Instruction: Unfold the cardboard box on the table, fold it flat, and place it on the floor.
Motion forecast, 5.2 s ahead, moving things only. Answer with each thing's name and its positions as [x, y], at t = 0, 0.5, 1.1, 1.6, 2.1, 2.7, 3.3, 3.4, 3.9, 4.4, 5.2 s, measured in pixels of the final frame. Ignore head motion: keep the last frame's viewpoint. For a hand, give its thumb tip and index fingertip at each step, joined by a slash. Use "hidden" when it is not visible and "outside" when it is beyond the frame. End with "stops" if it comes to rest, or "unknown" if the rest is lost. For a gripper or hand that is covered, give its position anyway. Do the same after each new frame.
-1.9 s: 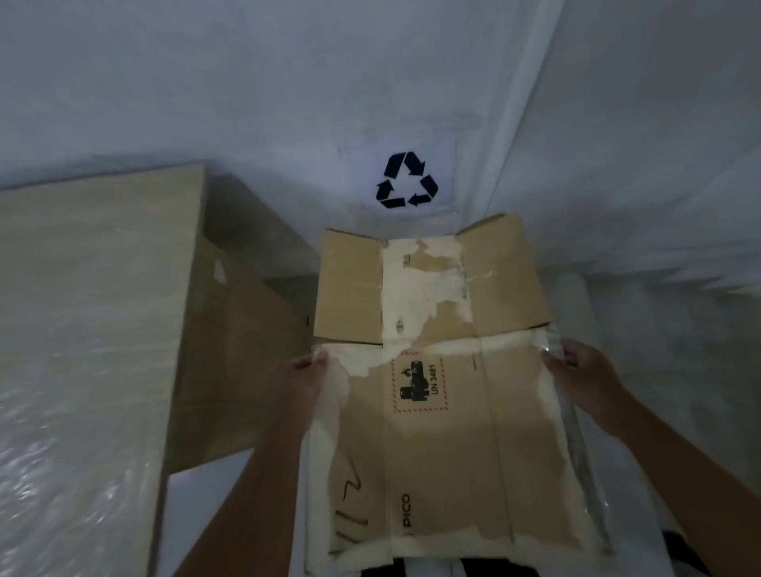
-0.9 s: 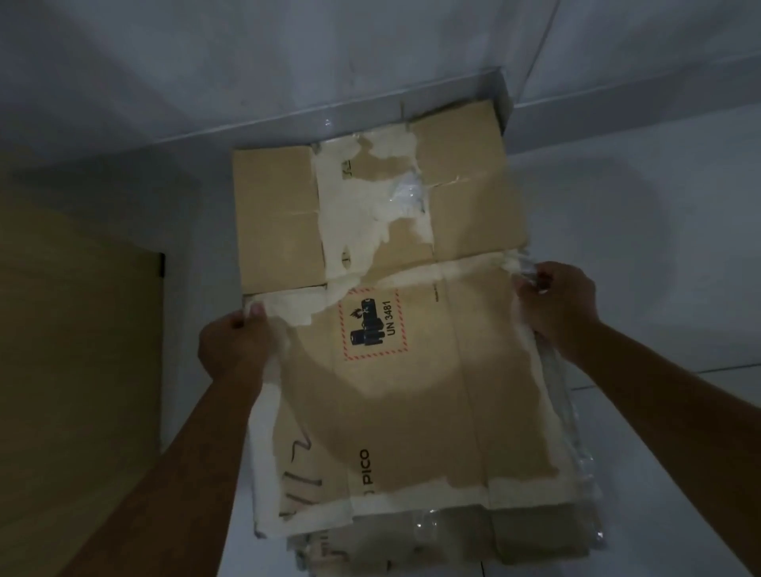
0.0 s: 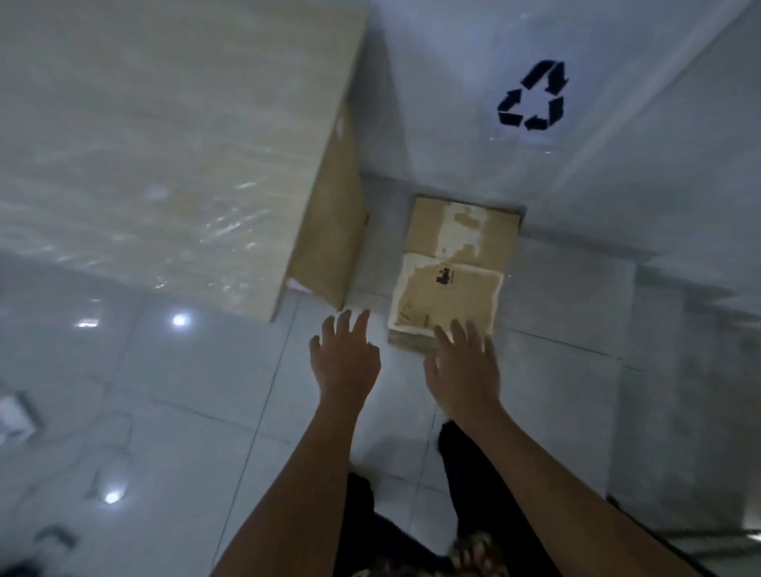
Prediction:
left hand: [369, 345]/[362, 309] outside outside outside outside outside outside outside outside outside outside
right hand: [432, 358]/[442, 335] [50, 354]/[78, 306] outside outside outside outside outside outside outside outside outside

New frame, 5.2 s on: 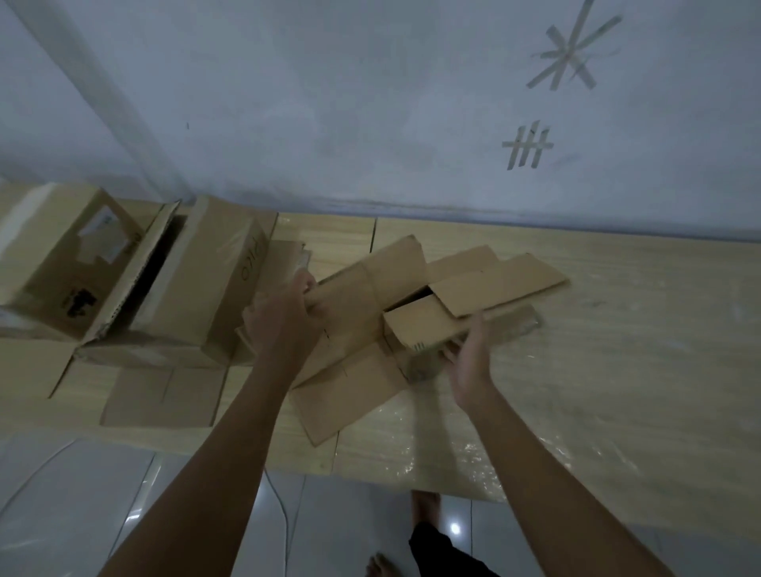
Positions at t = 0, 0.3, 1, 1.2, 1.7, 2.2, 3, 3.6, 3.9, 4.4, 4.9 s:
brown cardboard box with clear tape: [398, 324] [408, 324] [392, 322] [431, 334] [450, 347] [468, 327] outside outside outside outside outside
left hand: [321, 309]/[311, 288] [352, 329]/[353, 308] [463, 384]/[445, 343] [454, 377]/[444, 356] [405, 321]/[376, 312] [408, 309]/[400, 314] outside outside outside outside outside
right hand: [473, 309]/[469, 318] [383, 280]/[434, 282] [453, 294]/[464, 290] [492, 334]/[493, 315] [512, 357]/[515, 353] [544, 348]/[546, 338] outside outside outside outside outside

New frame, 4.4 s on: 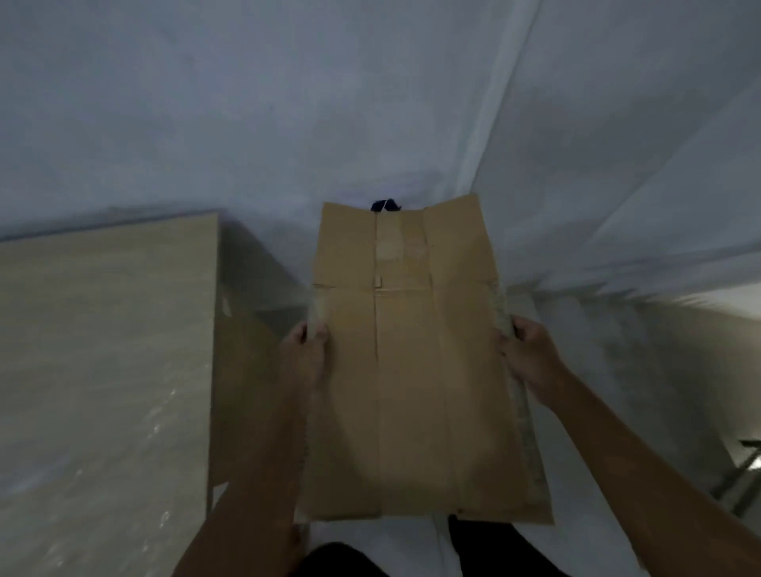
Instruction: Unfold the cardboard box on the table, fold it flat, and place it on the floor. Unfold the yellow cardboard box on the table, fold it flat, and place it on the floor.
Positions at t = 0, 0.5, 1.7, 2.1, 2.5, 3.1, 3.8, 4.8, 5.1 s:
brown cardboard box with clear tape: [414, 363] [411, 397] [394, 370] [394, 370] [394, 370] hidden hidden hidden hidden
left hand: [322, 331]/[331, 332] [358, 388]/[362, 389] [381, 410]/[371, 388] [342, 573]/[320, 526] outside unknown
right hand: [495, 340]/[488, 339] [456, 380]/[455, 374] [438, 393]/[438, 376] [401, 548]/[399, 507] outside unknown

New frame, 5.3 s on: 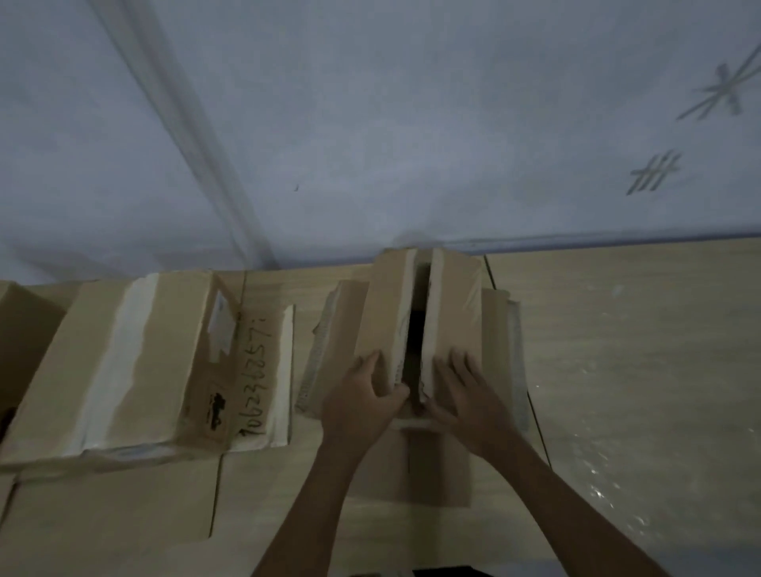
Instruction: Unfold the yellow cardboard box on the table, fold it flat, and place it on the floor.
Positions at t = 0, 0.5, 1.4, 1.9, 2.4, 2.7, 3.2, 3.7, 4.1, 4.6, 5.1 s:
cardboard box with yellow printed inside: [419, 339] [423, 354] [418, 346] [432, 348] [420, 360] [431, 361] [446, 341] [444, 378] [506, 394] [500, 393] [565, 370]
left hand: [406, 384]/[376, 347] [315, 383]/[308, 358] [461, 377]/[441, 352] [448, 388]/[434, 383] [367, 354]/[346, 342] [374, 348]/[353, 338] [407, 366]/[406, 352] [541, 425]/[516, 387] [468, 391]/[463, 371] [453, 358]/[424, 357] [492, 351]/[479, 349]
right hand: [424, 399]/[439, 356] [531, 415]/[523, 419] [433, 324]/[415, 281] [451, 273]/[425, 261] [499, 286]/[498, 260] [490, 343]/[517, 355] [413, 320]/[446, 297] [522, 354]/[512, 345] [577, 385]/[576, 380] [578, 389]/[577, 381] [671, 418]/[674, 404]

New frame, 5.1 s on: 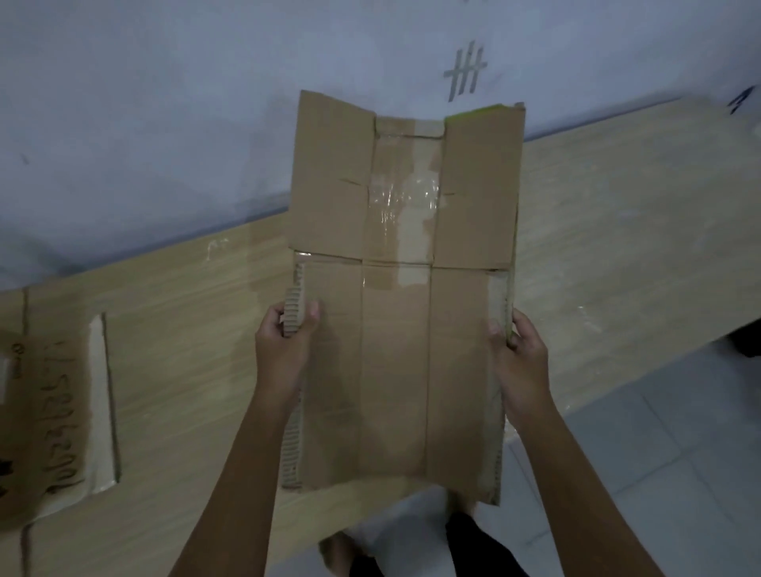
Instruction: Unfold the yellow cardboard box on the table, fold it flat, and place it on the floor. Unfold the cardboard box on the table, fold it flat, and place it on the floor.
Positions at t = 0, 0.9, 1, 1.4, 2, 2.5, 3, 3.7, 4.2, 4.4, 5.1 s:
cardboard box with yellow printed inside: [398, 303] [748, 262] [760, 254] outside outside outside [693, 249] [668, 249] [709, 225] stops
left hand: [314, 306]/[306, 307] [661, 221]/[652, 227] [673, 212]/[665, 221] outside/[745, 198] outside outside [662, 257]/[661, 260] [649, 255]/[636, 260] outside/[752, 218] outside outside
right hand: [490, 323]/[487, 309] outside outside outside outside outside [713, 231]/[711, 238] [694, 236]/[694, 237] outside outside outside

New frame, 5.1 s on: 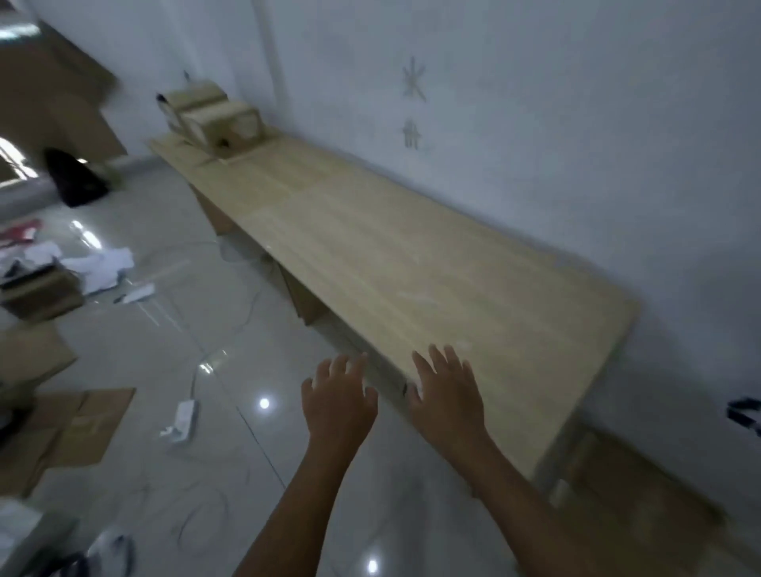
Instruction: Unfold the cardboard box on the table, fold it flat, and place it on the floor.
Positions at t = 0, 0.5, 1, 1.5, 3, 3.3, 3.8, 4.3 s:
left hand: [371, 388]/[363, 356] [228, 203]/[218, 180] [166, 155]/[161, 139] [182, 159]/[180, 146] [209, 126]/[223, 124] [206, 128]/[221, 123] [209, 121]/[219, 119] [204, 100]/[211, 96]
right hand: [412, 378]/[416, 348] [256, 198]/[264, 184] [199, 155]/[206, 148] [199, 155]/[207, 152] [209, 132]/[227, 126] [216, 127]/[223, 118] [232, 148]/[234, 150] [237, 152]/[232, 158]

